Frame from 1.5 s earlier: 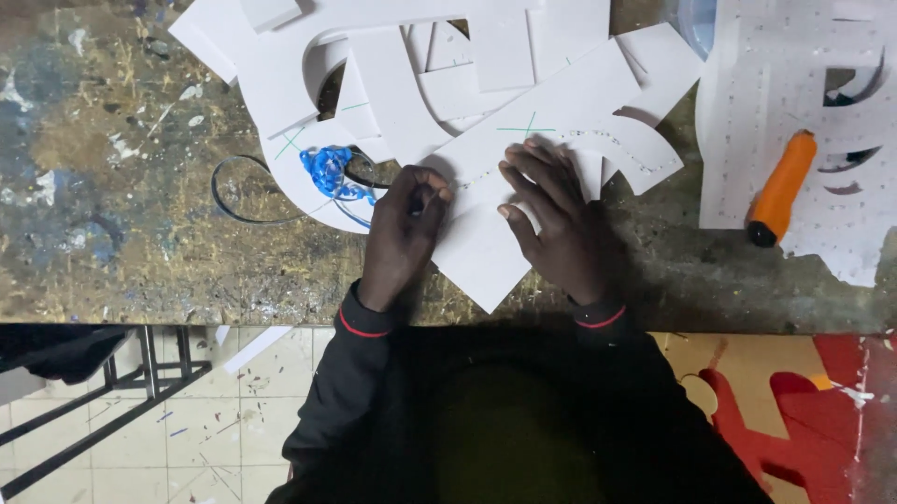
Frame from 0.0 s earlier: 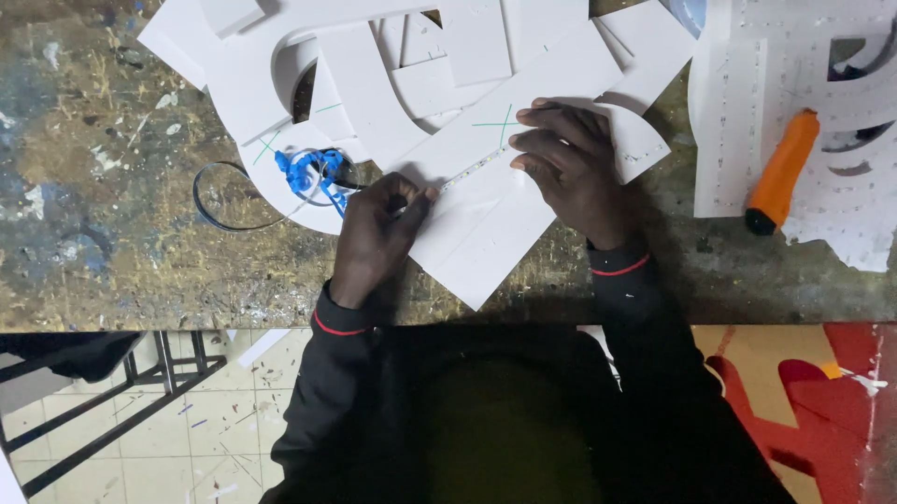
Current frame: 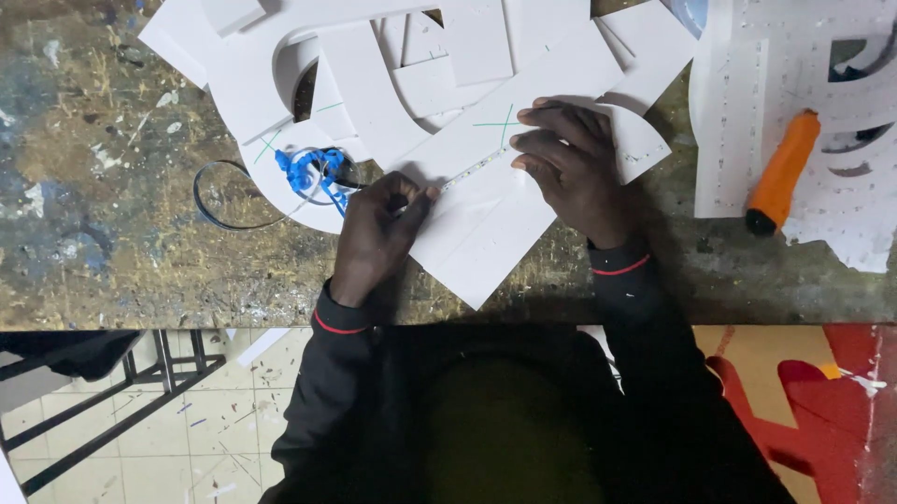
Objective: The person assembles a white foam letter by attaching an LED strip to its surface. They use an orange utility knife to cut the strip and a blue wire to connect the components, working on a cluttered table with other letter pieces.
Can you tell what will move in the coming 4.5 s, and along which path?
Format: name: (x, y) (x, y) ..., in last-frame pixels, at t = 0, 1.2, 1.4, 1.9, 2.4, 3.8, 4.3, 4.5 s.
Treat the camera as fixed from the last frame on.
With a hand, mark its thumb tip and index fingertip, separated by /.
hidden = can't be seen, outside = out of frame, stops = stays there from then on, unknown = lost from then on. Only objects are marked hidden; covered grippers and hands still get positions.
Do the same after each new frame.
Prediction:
thin white LED strip: (455, 176) (434, 197) (428, 202) (402, 209) (415, 204) (419, 190) (409, 179) (410, 178)
tangle of curly blue backing tape: (314, 175) (314, 175) (314, 175) (283, 246) stops
left hand: (430, 189)/(419, 209) (431, 200)/(421, 208) (408, 215)/(400, 219) (274, 198)/(261, 169) (404, 211)/(410, 202) (421, 189)/(423, 156) (392, 173)/(401, 166) (390, 166)/(401, 170)
right hand: (512, 161)/(510, 146) (474, 196)/(446, 200) (466, 199)/(443, 201) (444, 201)/(440, 198) (447, 203)/(426, 202) (450, 203)/(425, 208) (457, 206)/(425, 204) (457, 208)/(413, 197)

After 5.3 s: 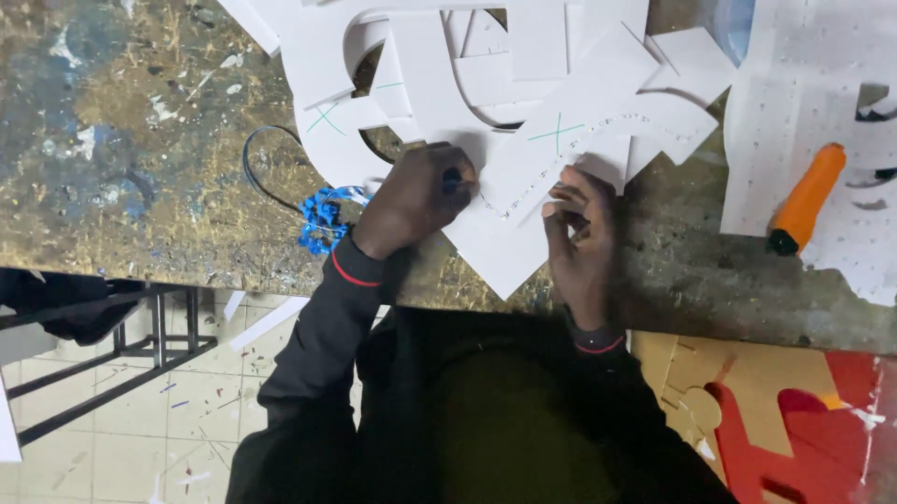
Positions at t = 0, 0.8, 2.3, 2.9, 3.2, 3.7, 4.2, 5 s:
white foam letter with curved arm: (568, 133) (564, 90) (463, 98) (463, 101) (463, 100) (458, 110) (441, 95) (470, 128)
thin white LED strip: (491, 207) (531, 221) (540, 179) (542, 178) (540, 175) (462, 128) (527, 156) (501, 160)
tangle of curly blue backing tape: (325, 220) (325, 220) (325, 220) (325, 220) (325, 220) (305, 170) (295, 140) (293, 141)
left hand: (467, 188)/(474, 179) (522, 206)/(506, 207) (529, 182)/(535, 179) (526, 175)/(525, 173) (519, 166)/(513, 167) (339, 53)/(333, 56) (514, 166)/(514, 139) (468, 154)/(459, 156)
right hand: (552, 206)/(571, 170) (547, 209)/(561, 163) (553, 188)/(549, 181) (558, 184)/(549, 181) (558, 185)/(552, 188) (540, 189)/(563, 186) (557, 191)/(577, 179) (559, 193)/(556, 170)

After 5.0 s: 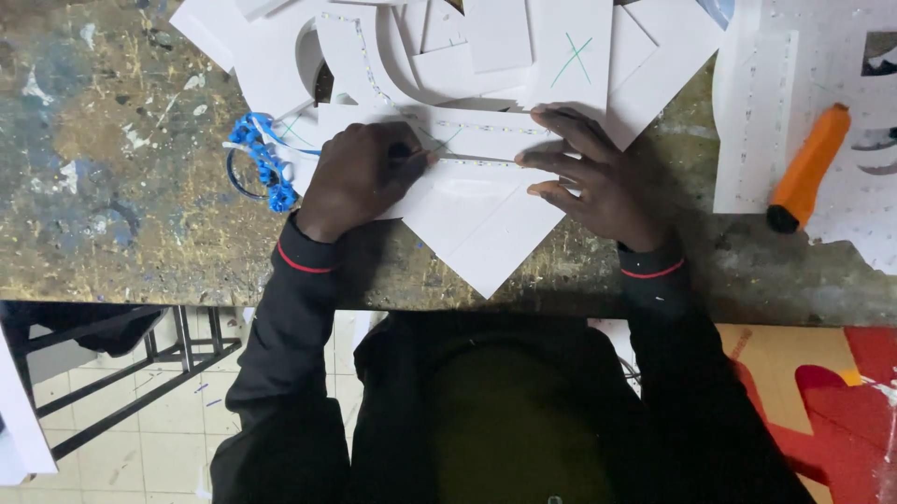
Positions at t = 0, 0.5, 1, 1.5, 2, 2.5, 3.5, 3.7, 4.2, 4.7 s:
white foam letter with curved arm: (428, 129) (421, 132) (417, 137) (409, 137) (417, 133) (501, 114) (499, 113) (505, 114) (500, 116) (489, 121)
thin white LED strip: (462, 160) (443, 158) (426, 158) (418, 157) (426, 157) (460, 145) (480, 152) (486, 151) (469, 155) (458, 161)
tangle of curly blue backing tape: (264, 158) (264, 158) (264, 158) (264, 158) (264, 158) (291, 190) stops
left hand: (427, 157)/(421, 158) (404, 157)/(394, 158) (387, 151)/(373, 158) (390, 153)/(368, 164) (395, 156)/(372, 165) (434, 157)/(405, 179) (462, 162)/(430, 189) (468, 159)/(436, 187) (443, 167)/(418, 192) (441, 167)/(420, 195)
right hand: (527, 188)/(520, 166) (524, 189)/(518, 176) (524, 188)/(511, 173) (472, 186)/(452, 150) (464, 185)/(466, 118) (555, 149)/(544, 117) (517, 159)/(518, 137) (521, 158)/(522, 134) (523, 155)/(523, 135) (525, 153)/(498, 149)

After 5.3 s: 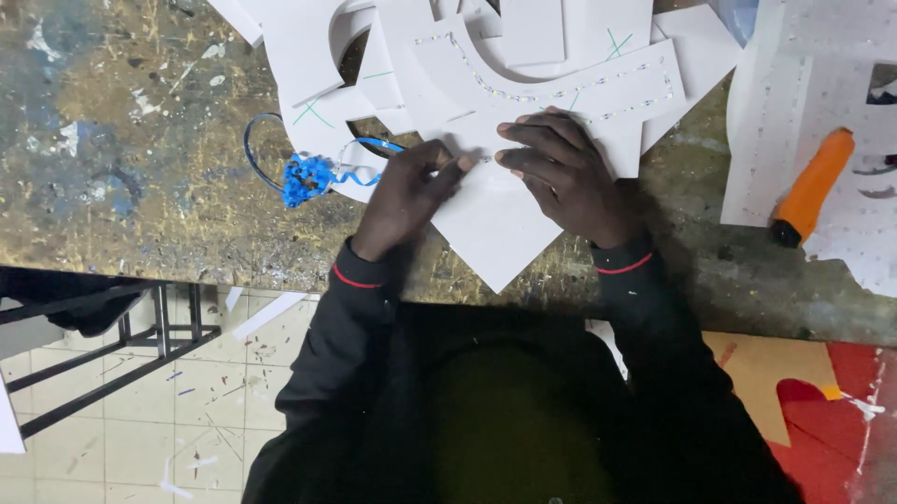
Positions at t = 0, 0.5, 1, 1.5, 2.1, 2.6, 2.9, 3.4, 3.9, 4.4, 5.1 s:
white foam letter with curved arm: (526, 109) (525, 107) (525, 107) (525, 107) (525, 107) (522, 103) (515, 104) (544, 90) (550, 99) stops
thin white LED strip: (485, 158) (448, 162) (466, 169) (464, 156) (466, 151) (463, 147) (459, 141) (518, 147) (515, 152) (519, 160) (531, 163)
tangle of curly blue backing tape: (308, 178) (310, 161) (297, 162) stops
left hand: (462, 159)/(451, 180) (256, 103)/(228, 55) (446, 174)/(449, 170) (447, 147)/(447, 147) (463, 144)/(455, 137) (450, 129)/(457, 131) (449, 131)/(458, 129) (501, 159)/(515, 155) (498, 138)/(515, 137) (510, 157)/(519, 152) (530, 162)/(521, 152)
right hand: (511, 165)/(496, 160) (513, 166)/(494, 160) (517, 168)/(484, 166) (517, 169)/(480, 171) (504, 169)/(466, 160) (511, 174)/(469, 168) (512, 175)/(462, 152) (532, 177)/(527, 146) (535, 179)/(521, 158) (533, 181)/(527, 171) (534, 179)/(538, 167)

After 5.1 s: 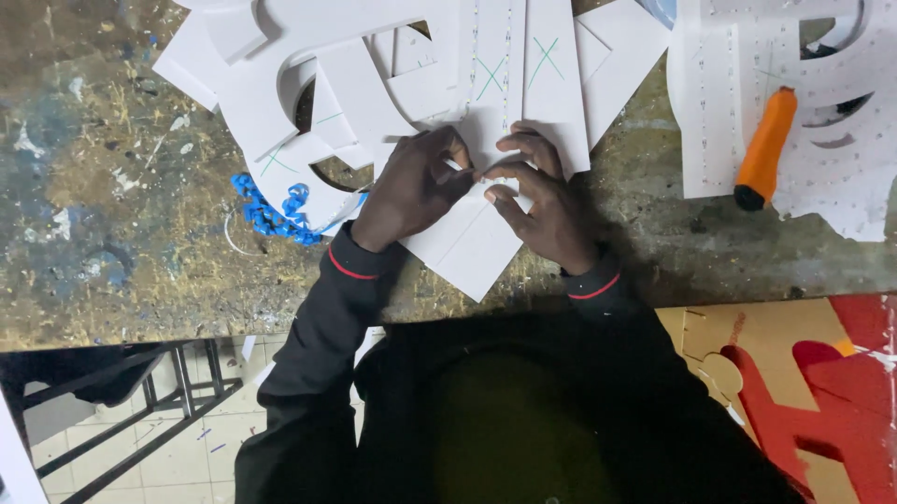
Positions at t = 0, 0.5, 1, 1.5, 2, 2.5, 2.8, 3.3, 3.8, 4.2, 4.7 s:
thin white LED strip: (478, 176) (488, 175) (494, 176) (496, 176) (492, 176) (492, 176) (490, 177) (493, 180) (489, 179) (480, 174) (464, 181)
left hand: (477, 177)/(467, 168) (473, 170)/(468, 164) (484, 176)/(470, 171) (484, 177)/(468, 170) (479, 179)/(465, 175) (480, 179)/(467, 177) (476, 182)/(467, 179) (475, 185)/(471, 180) (472, 181)/(470, 176) (474, 180)/(471, 160) (441, 178)/(446, 173)
right hand: (484, 191)/(486, 179) (494, 191)/(496, 183) (499, 188)/(500, 176) (512, 178)/(506, 181) (506, 176)/(507, 180) (514, 176)/(511, 184) (522, 173)/(510, 182) (522, 173)/(506, 184) (523, 171)/(496, 180) (526, 177)/(488, 184) (524, 187)/(482, 192)

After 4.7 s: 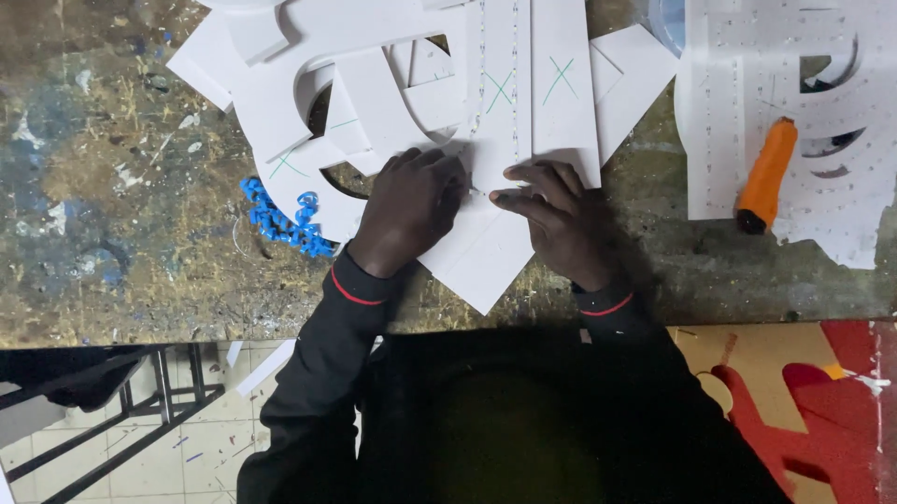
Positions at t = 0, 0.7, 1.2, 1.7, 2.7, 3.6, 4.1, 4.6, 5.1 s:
white foam letter with curved arm: (498, 126) (500, 122) (503, 107) stops
thin white LED strip: (478, 192) (481, 182) (490, 183) (489, 168) (489, 162) (485, 157) (479, 155) (476, 154) (476, 144)
left hand: (457, 188)/(461, 184) (468, 179)/(479, 167) (487, 165)/(484, 170) (479, 155)/(507, 131) (468, 169)/(478, 167) (469, 188)/(477, 165) (452, 170)/(462, 161) (462, 159)/(466, 156) (461, 132)/(472, 127)
right hand: (536, 201)/(496, 204) (503, 200)/(488, 195) (506, 198)/(486, 193) (508, 201)/(484, 184) (511, 200)/(490, 162) (510, 200)/(487, 168) (501, 189)/(488, 157) (488, 156)/(486, 155) (492, 155)/(489, 157)

